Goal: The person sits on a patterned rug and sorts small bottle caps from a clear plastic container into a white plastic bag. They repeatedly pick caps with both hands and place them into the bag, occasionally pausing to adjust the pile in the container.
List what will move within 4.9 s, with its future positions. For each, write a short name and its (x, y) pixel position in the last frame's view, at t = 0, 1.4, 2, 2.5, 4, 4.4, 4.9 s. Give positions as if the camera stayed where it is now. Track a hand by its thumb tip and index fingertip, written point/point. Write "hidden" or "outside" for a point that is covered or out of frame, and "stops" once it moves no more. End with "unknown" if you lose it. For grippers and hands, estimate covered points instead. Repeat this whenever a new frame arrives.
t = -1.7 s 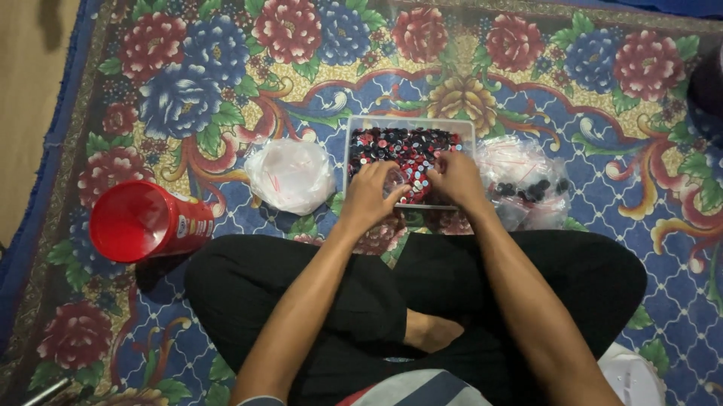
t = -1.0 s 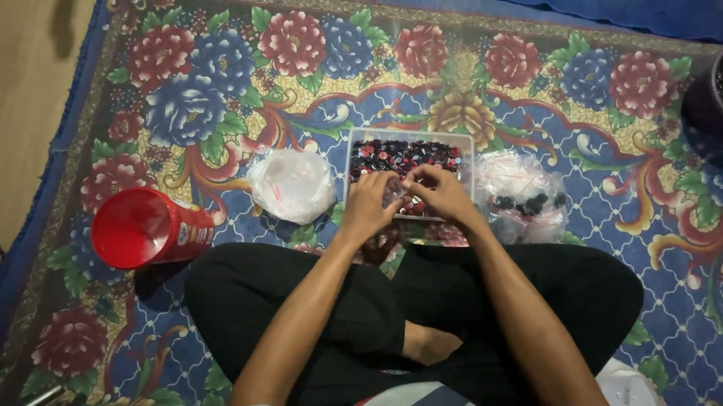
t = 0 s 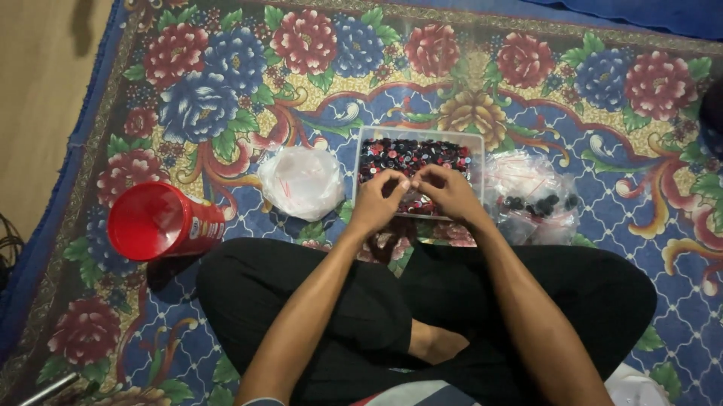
small clear zip bag of buttons: (407, 192) (545, 185) (558, 193) (563, 191) hidden hidden hidden
small clear zip bag: hidden hidden hidden (306, 179) (407, 189) (408, 190) (414, 193)
left hand: (410, 185)/(409, 182) (295, 170)/(292, 167) (299, 193)/(302, 191) (310, 180)/(304, 180) (418, 191)/(412, 180) (405, 186)/(409, 180) (412, 210)/(421, 163)
right hand: (411, 185)/(410, 180) (547, 167)/(543, 165) (562, 178)/(557, 180) (595, 177)/(573, 165) (414, 183)/(415, 185) (411, 188)/(413, 188) (410, 192)/(414, 181)

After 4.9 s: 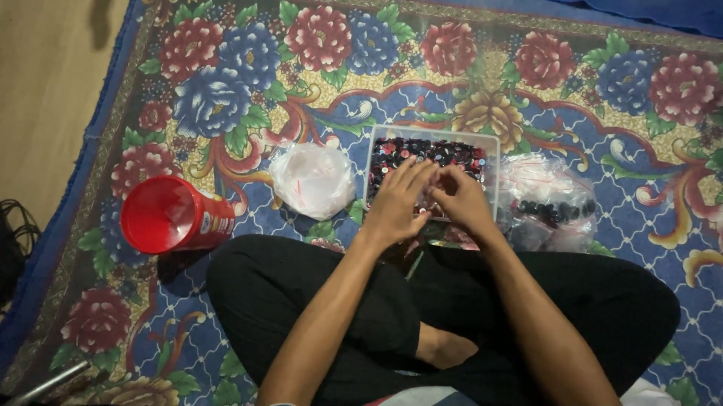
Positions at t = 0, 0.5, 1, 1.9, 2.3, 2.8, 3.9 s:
small clear zip bag: (428, 196) (431, 199) (433, 199) (399, 173) (401, 175) (406, 178) (422, 196)
left hand: (426, 213)/(436, 166) (431, 212)/(440, 177) (434, 215)/(443, 179) (415, 178)/(406, 154) (415, 183)/(409, 155) (420, 183)/(414, 158) (421, 208)/(427, 180)
right hand: (424, 195)/(428, 184) (425, 201)/(426, 189) (428, 208)/(421, 194) (450, 158)/(452, 148) (449, 184)/(449, 178) (455, 205)/(457, 199) (428, 192)/(430, 179)

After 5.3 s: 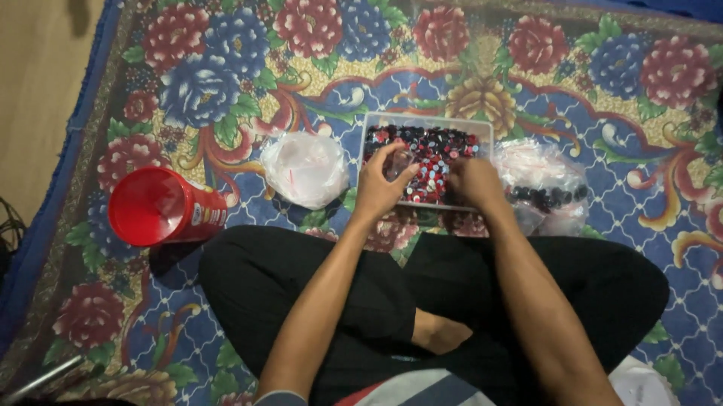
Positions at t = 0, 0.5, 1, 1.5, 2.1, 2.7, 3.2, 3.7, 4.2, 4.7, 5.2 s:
small clear zip bag: (398, 165) (414, 174) (415, 179) (401, 167) (401, 168) (401, 167) (416, 179) (411, 172) (397, 163) (416, 180) (416, 183)
left hand: (418, 169)/(404, 145) (417, 188)/(420, 157) (418, 192)/(420, 163) (420, 176)/(409, 151) (420, 176)/(409, 151) (420, 176)/(410, 151) (417, 191)/(422, 162) (421, 182)/(416, 153) (418, 169)/(403, 146) (422, 191)/(423, 161) (419, 195)/(423, 166)
right hand: (448, 180)/(450, 177) (426, 173)/(425, 164) (420, 178)/(418, 173) (440, 184)/(442, 181) (446, 185)/(445, 182) (443, 186)/(444, 181) (422, 179)/(420, 171) (430, 172)/(431, 164) (441, 191)/(445, 188) (432, 171)/(435, 171) (422, 180)/(421, 174)

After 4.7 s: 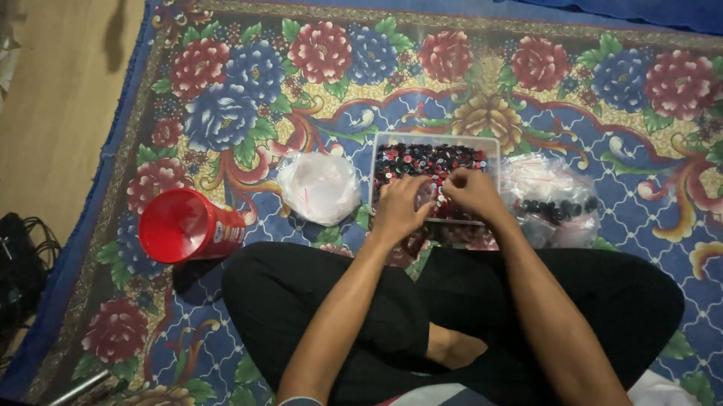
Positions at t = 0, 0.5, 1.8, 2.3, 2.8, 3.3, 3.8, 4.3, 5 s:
small clear zip bag: (425, 195) (425, 198) (413, 187) (423, 196) (420, 191) (412, 184) (420, 195) (425, 200) (415, 188)
left hand: (432, 205)/(431, 177) (429, 210)/(432, 181) (429, 194)/(419, 171) (427, 207)/(428, 179) (432, 200)/(426, 174) (430, 190)/(417, 169) (427, 205)/(426, 179) (424, 208)/(428, 181) (428, 198)/(419, 172)
right hand: (441, 186)/(444, 186) (431, 195)/(429, 189) (441, 202)/(445, 196) (430, 195)/(433, 189) (440, 186)/(440, 183) (448, 198)/(446, 195) (446, 185)/(444, 178) (431, 197)/(427, 191) (446, 201)/(445, 194)

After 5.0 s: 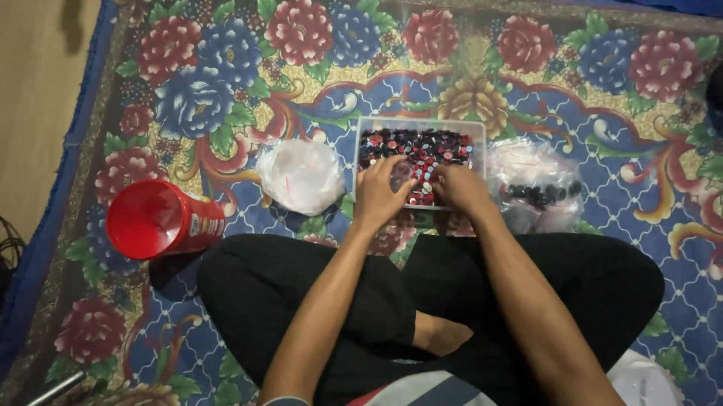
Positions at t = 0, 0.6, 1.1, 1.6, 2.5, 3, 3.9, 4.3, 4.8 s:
right hand: (433, 188)/(431, 180) (424, 174)/(425, 168) (412, 188)/(412, 180) (430, 170)/(429, 168) (430, 184)/(434, 184) (420, 175)/(419, 171) (431, 183)/(430, 177) (433, 184)/(435, 181) (434, 189)/(435, 186)

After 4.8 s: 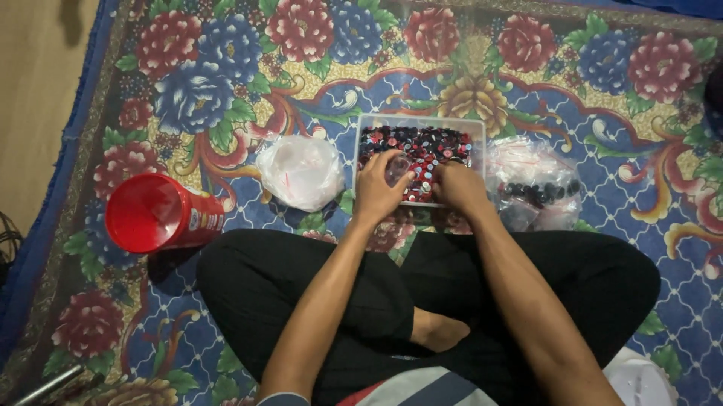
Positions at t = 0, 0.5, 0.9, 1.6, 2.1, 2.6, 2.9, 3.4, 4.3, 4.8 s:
small clear zip bag: (396, 170) (399, 170) (410, 175) (399, 167) (400, 169) (400, 169) (410, 177) (410, 178) (395, 167) (403, 173)
left hand: (414, 176)/(402, 154) (414, 179)/(404, 154) (413, 187)/(412, 160) (415, 174)/(404, 152) (416, 175)/(405, 153) (415, 176)/(405, 152) (414, 190)/(415, 163) (412, 191)/(414, 163) (412, 172)/(400, 149) (413, 184)/(406, 157)
right hand: (433, 186)/(435, 184) (431, 171)/(432, 171) (422, 169)/(421, 165) (432, 177)/(433, 171) (434, 182)/(435, 175) (434, 168)/(434, 163) (428, 170)/(420, 165) (418, 179)/(417, 174) (433, 181)/(435, 178) (428, 168)/(426, 166)

